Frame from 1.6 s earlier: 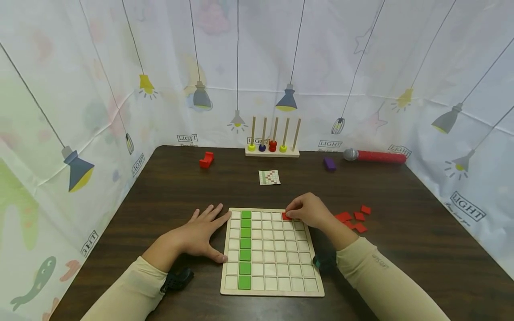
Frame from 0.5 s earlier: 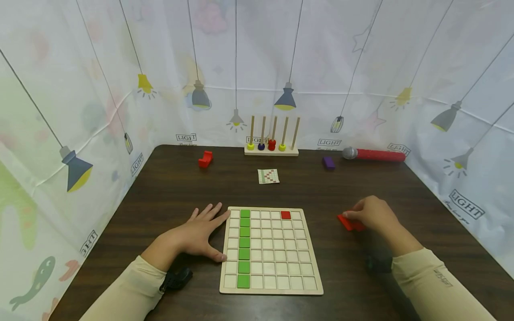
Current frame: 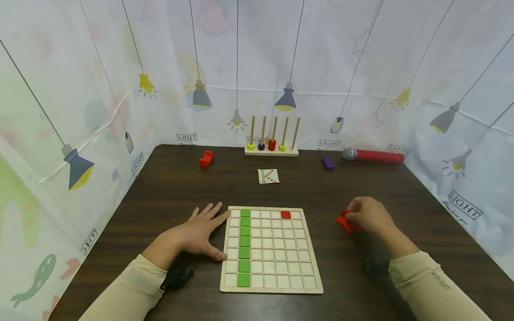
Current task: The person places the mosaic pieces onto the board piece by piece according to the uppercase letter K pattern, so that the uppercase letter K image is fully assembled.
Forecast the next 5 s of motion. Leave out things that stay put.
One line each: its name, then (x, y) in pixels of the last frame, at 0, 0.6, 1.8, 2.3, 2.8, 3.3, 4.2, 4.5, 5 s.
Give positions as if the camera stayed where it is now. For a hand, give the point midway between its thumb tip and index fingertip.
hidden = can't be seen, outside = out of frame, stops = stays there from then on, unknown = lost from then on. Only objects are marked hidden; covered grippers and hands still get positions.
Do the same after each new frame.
red square mosaic tile: (346, 214) (290, 216) (276, 223) stops
red square mosaic tile: (341, 219) (341, 219) (341, 219) (341, 220) (341, 220) (337, 218) (282, 221) (268, 229) (267, 231)
right hand: (353, 212) (302, 213) (288, 217) (326, 212) (348, 216) (342, 214) (293, 218) (277, 224) (275, 227)

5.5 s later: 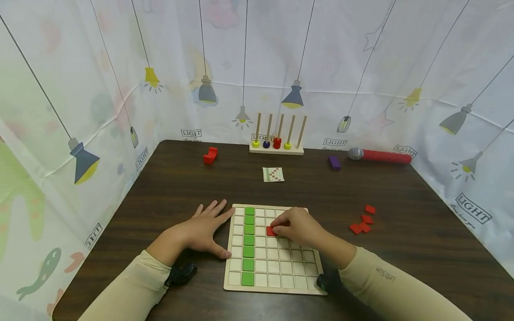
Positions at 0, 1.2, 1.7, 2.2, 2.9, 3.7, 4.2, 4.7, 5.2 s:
red square mosaic tile: (369, 210) (370, 208) (365, 205) (310, 211) (260, 241) stops
red square mosaic tile: (356, 229) (356, 229) (356, 229) (356, 229) (356, 229) (356, 229) (352, 227) (349, 226) (346, 224)
right hand: (280, 226) (378, 207) (371, 204) (321, 210) (271, 237) (275, 240) (327, 220) (363, 224) (349, 223)

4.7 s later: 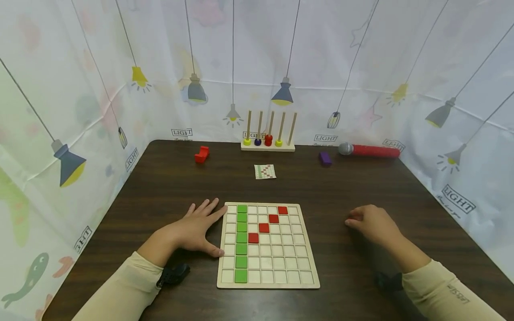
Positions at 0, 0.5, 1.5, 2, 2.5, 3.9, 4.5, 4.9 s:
red square mosaic tile: (340, 220) (337, 219) (265, 246) stops
red square mosaic tile: (357, 212) (357, 212) (357, 212) (357, 212) (357, 212) (357, 210) (307, 217) (283, 249)
right hand: (353, 218) (340, 218) (271, 242) (271, 245) (298, 221) (362, 206) (316, 216) (292, 245)

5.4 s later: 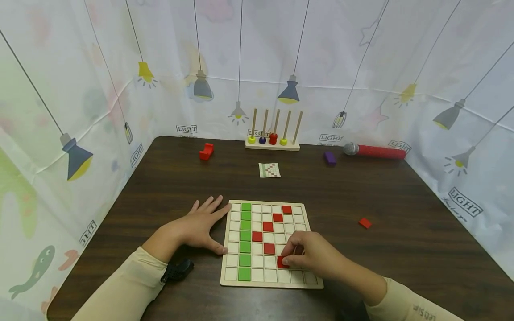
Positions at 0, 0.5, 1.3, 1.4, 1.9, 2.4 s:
right hand: (290, 258) (290, 257) (333, 224) (344, 219) (369, 221) unknown

